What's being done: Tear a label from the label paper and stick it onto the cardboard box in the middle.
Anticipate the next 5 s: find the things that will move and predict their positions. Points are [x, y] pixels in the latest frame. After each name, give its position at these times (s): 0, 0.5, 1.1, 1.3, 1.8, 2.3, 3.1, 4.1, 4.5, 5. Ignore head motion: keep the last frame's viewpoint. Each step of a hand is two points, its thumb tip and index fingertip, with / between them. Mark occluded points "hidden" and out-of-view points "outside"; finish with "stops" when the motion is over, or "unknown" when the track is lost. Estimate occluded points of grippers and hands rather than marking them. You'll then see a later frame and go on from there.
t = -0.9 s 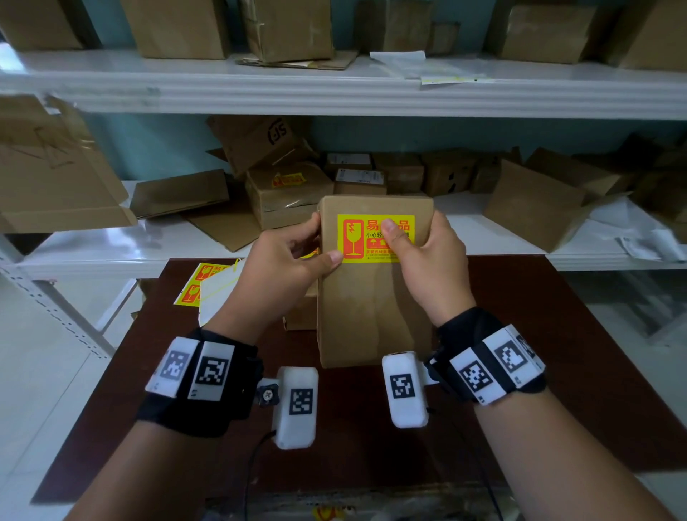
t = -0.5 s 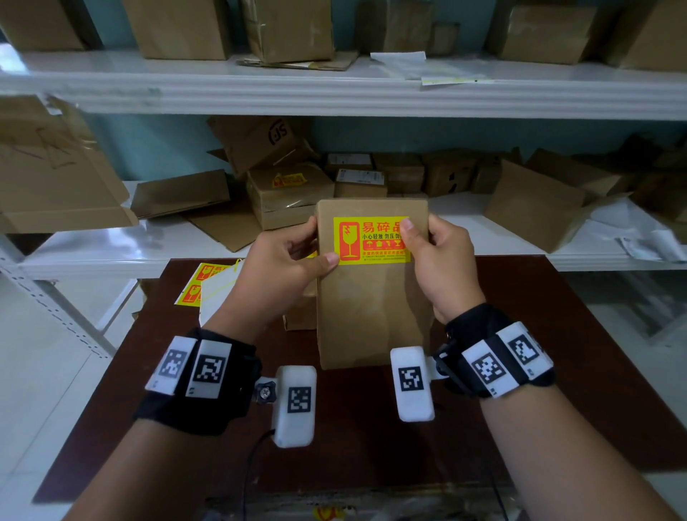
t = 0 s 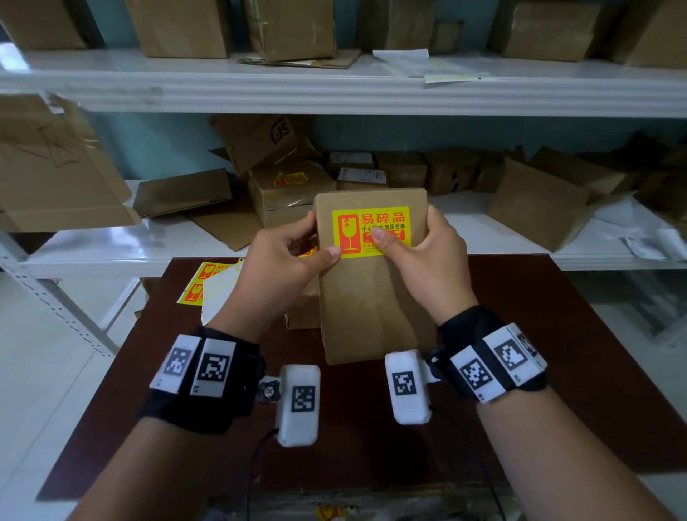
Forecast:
cardboard box with yellow fragile label: [376, 275] [381, 275] [403, 271] [399, 275] [400, 283] [417, 309] [371, 318] [370, 313] [368, 312] [351, 311]
left hand: [339, 249]/[335, 208] [339, 254]/[343, 218] [370, 256]/[346, 212] [364, 257]/[344, 219] [364, 259]/[341, 222] [379, 280]/[372, 257] [352, 282]/[336, 256] [354, 284]/[326, 242] [374, 295]/[330, 266] [330, 285]/[320, 251]
right hand: [374, 228]/[396, 215] [404, 226]/[399, 209] [377, 216]/[422, 205] [398, 212]/[415, 221] [413, 208]/[423, 213] [391, 247]/[449, 235] [393, 265]/[407, 249] [376, 286]/[395, 273] [391, 279]/[398, 254] [378, 290]/[381, 272]

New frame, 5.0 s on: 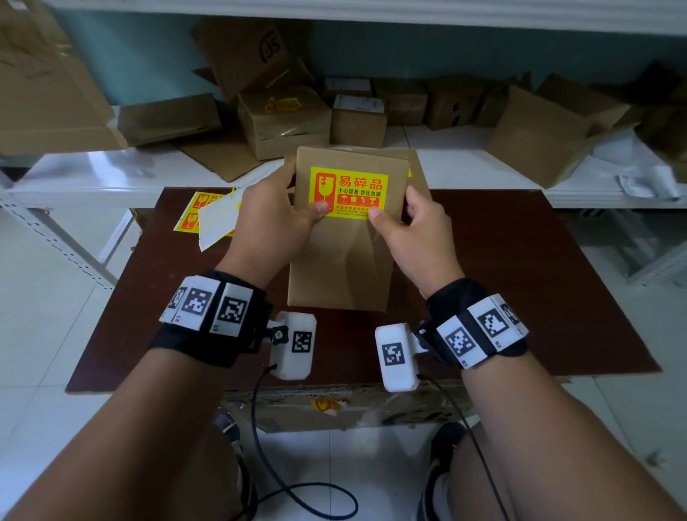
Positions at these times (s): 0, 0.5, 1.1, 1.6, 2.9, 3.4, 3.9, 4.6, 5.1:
cardboard box with yellow fragile label: [346, 229] [368, 235] [364, 230] [375, 240] [388, 231] [392, 239] [439, 174] [482, 186] [465, 204]
left hand: [325, 202]/[315, 169] [320, 196]/[338, 178] [321, 191]/[324, 169] [337, 202]/[328, 181] [347, 196]/[326, 169] [359, 199]/[332, 166] [422, 176]/[369, 123] [459, 176]/[437, 177] [450, 197]/[434, 171]
right hand: [372, 208]/[375, 192] [336, 212]/[418, 182] [401, 197]/[404, 175] [374, 192]/[406, 193] [409, 165]/[410, 188] [435, 184]/[424, 178] [485, 165]/[488, 148] [513, 171]/[504, 170] [488, 192]/[482, 190]

